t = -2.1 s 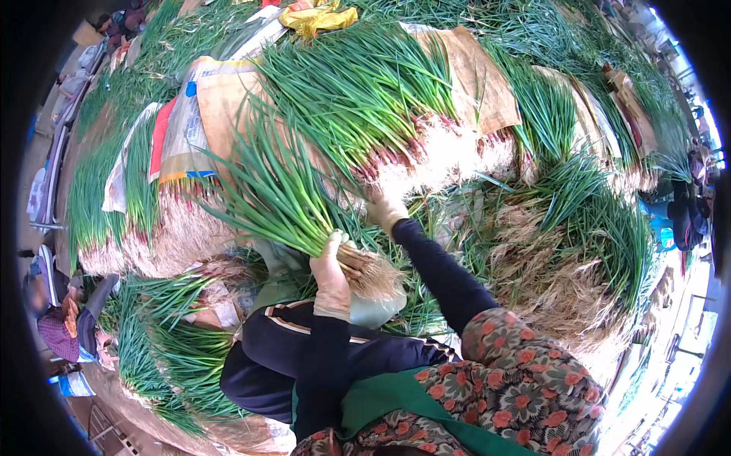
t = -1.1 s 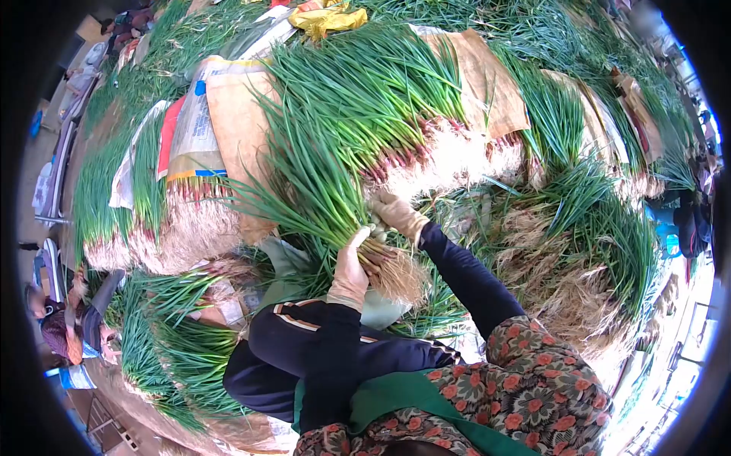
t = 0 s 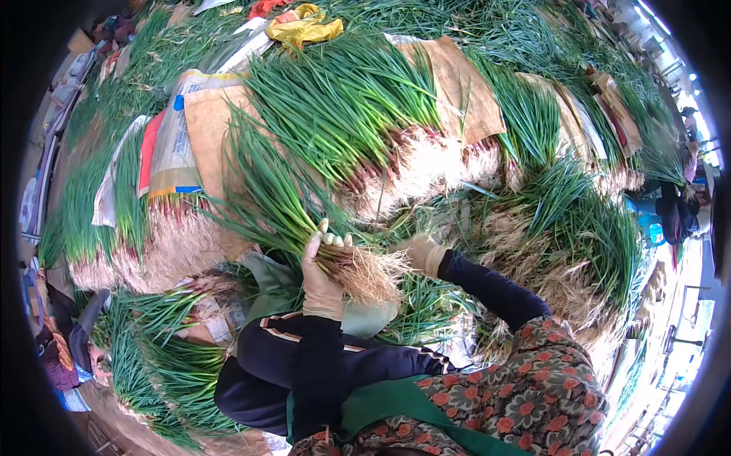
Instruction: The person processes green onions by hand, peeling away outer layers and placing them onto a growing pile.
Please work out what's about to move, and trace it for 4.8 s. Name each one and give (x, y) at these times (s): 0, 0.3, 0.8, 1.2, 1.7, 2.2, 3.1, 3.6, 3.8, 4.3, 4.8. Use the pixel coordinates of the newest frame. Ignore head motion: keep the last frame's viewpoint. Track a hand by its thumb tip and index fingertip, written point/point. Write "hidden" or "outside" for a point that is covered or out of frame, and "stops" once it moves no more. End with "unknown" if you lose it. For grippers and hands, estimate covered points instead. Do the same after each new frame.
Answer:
large bunch of green onions: (299, 226) (304, 225) (316, 222) (310, 225) (307, 220) (315, 224) (309, 218) (320, 218) (316, 223) (256, 248) (307, 234)
left hand: (317, 234)/(326, 221) (327, 235)/(342, 226) (344, 237)/(352, 233) (332, 237)/(345, 233) (335, 233)/(348, 226) (342, 236)/(352, 241) (332, 232)/(348, 223) (344, 236)/(354, 234) (338, 239)/(346, 238) (263, 272)/(293, 261) (325, 254)/(338, 251)
right hand: (406, 258)/(397, 248) (394, 188)/(400, 176) (355, 215)/(354, 213) (364, 222)/(369, 219) (383, 195)/(389, 186) (349, 221)/(351, 225) (391, 201)/(377, 188) (348, 204)/(346, 209) (357, 202)/(350, 208) (341, 220)/(346, 218) (328, 229)/(329, 225)

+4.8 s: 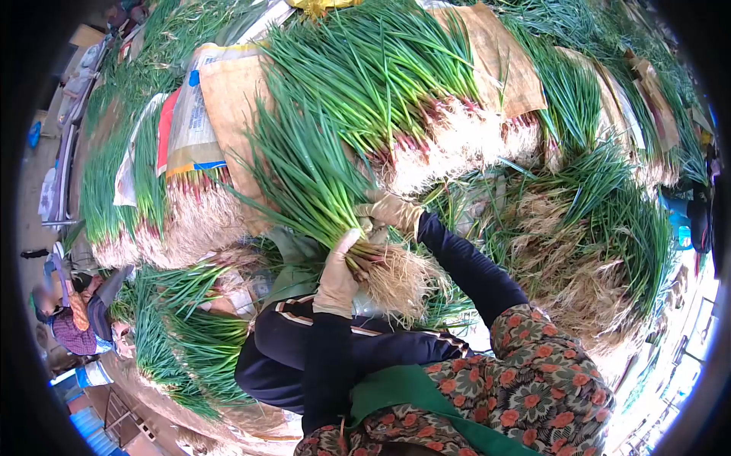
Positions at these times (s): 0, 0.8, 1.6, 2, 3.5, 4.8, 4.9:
large bunch of green onions: (331, 212) (329, 214) (330, 211) (333, 208) (316, 207) (323, 204) (322, 202)
left hand: (350, 235)/(364, 230) (343, 234)/(364, 222) (341, 235)/(361, 218) (346, 229)/(372, 217) (324, 229)/(352, 212) (332, 226)/(360, 213) (331, 227)/(358, 213)
right hand: (355, 207)/(355, 201) (395, 176)/(400, 168) (365, 236)/(364, 234) (418, 156)/(428, 139) (398, 151)/(401, 144) (392, 161)/(397, 152) (387, 156)/(394, 148)

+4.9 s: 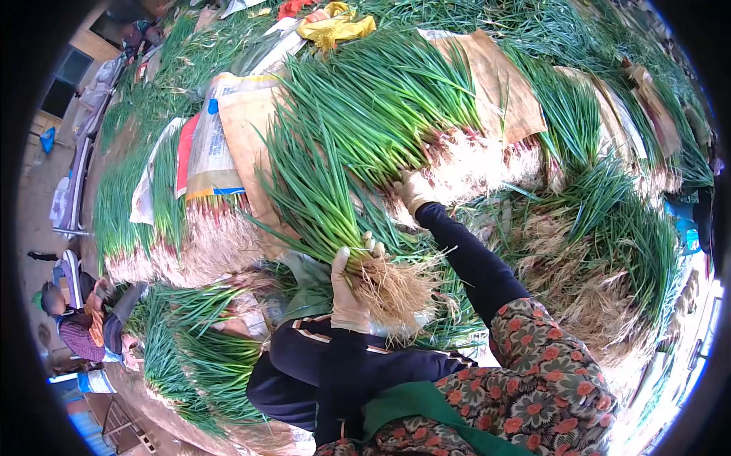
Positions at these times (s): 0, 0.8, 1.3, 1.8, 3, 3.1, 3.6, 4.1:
large bunch of green onions: (336, 228) (343, 236) (349, 237) (327, 248) (338, 236) (338, 234) (331, 240) (334, 243)
left hand: (345, 250)/(369, 238) (346, 254)/(372, 246) (350, 255)/(370, 248) (316, 268)/(348, 253) (335, 257)/(360, 247) (335, 257)/(360, 249) (328, 257)/(353, 249) (335, 262)/(362, 244)
right hand: (396, 185)/(402, 178) (399, 242)/(391, 243) (385, 257)/(379, 257) (383, 274)/(384, 270) (361, 235)/(359, 240) (366, 230)/(359, 242) (397, 263)/(396, 252) (432, 213)/(422, 215)

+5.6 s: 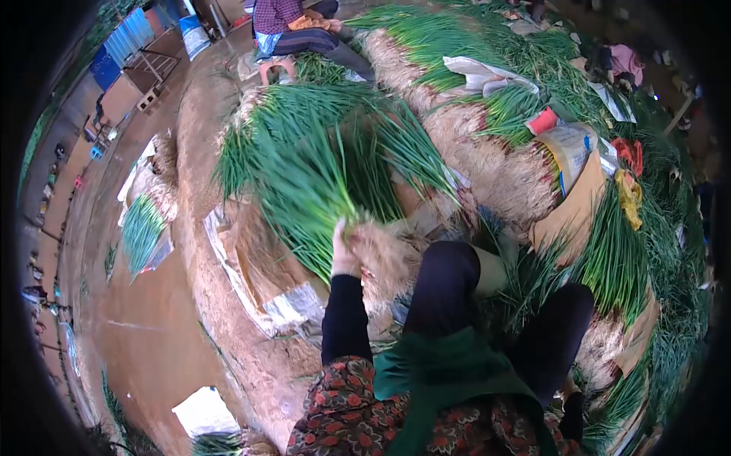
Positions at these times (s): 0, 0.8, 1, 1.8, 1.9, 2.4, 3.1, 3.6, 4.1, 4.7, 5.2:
small bunch of green onions: hidden hidden hidden (585, 284) (580, 283) (586, 288) (575, 263) (567, 271) (574, 277) (578, 277) (567, 260)
left hand: (347, 221)/(360, 214) (343, 263)/(328, 253) (319, 248)/(310, 237) (579, 292)/(576, 296) (574, 292)/(574, 298) (578, 299)/(580, 302) (568, 280)/(568, 270) (568, 295)/(568, 298) (569, 303)/(571, 304) (573, 297)/(575, 298) (559, 284)/(558, 280)
right hand: (555, 380)/(553, 376) (561, 325)/(565, 322) (528, 313)/(532, 307) (572, 305)/(570, 307) (564, 313)/(562, 310) (537, 305)/(534, 305) (556, 311)/(553, 311) (559, 310)/(558, 310) (563, 298)/(557, 298) (527, 322)/(524, 326) (571, 314)/(563, 314)

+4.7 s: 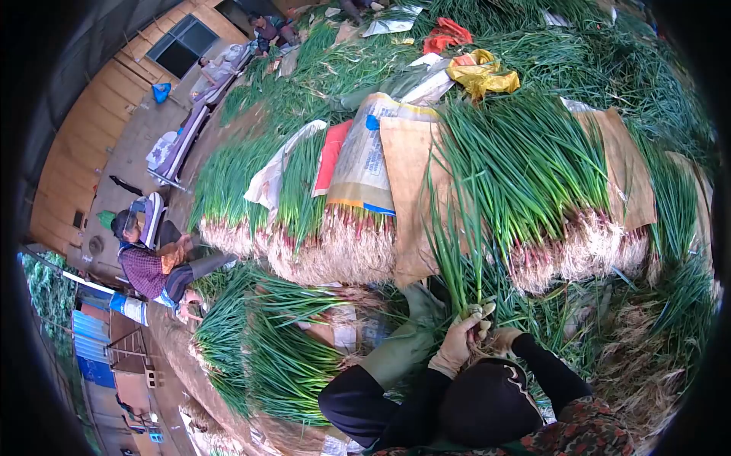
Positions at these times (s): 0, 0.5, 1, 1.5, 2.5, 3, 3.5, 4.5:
small bunch of green onions: (464, 291) (442, 282) (444, 273) (447, 282) (471, 286) (463, 285) (458, 287) (468, 283)
left hand: (477, 315)/(481, 312) (455, 312)/(450, 309) (473, 298)/(476, 292) (473, 309)/(472, 308) (494, 316)/(496, 320) (472, 306)/(477, 303) (466, 307)/(473, 309) (489, 310)/(488, 308)
right hand: (486, 334)/(489, 335) (492, 328)/(489, 329) (493, 291)/(497, 288) (475, 290)/(477, 287) (512, 299)/(510, 297) (660, 308)/(657, 303) (474, 301)/(476, 293) (498, 279)/(500, 270)

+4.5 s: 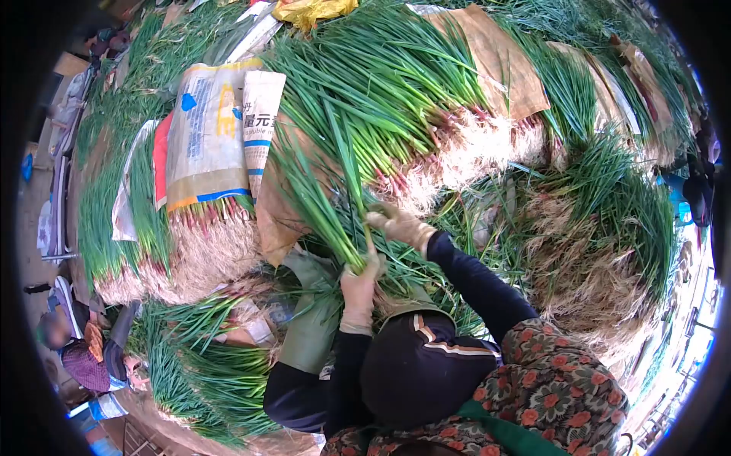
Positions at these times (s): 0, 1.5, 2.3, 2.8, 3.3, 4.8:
small bunch of green onions: (337, 237) (324, 227) (342, 238) (327, 237) (331, 230) (316, 238)
left hand: (374, 259)/(372, 255) (351, 250)/(361, 246) (372, 264)/(368, 259) (358, 254)/(361, 257) (358, 240)/(367, 236) (348, 251)/(357, 250)
right hand: (369, 221)/(369, 208) (391, 187)/(398, 162) (377, 255)/(384, 252) (391, 232)/(399, 228) (410, 240)/(407, 241) (382, 253)/(385, 247)

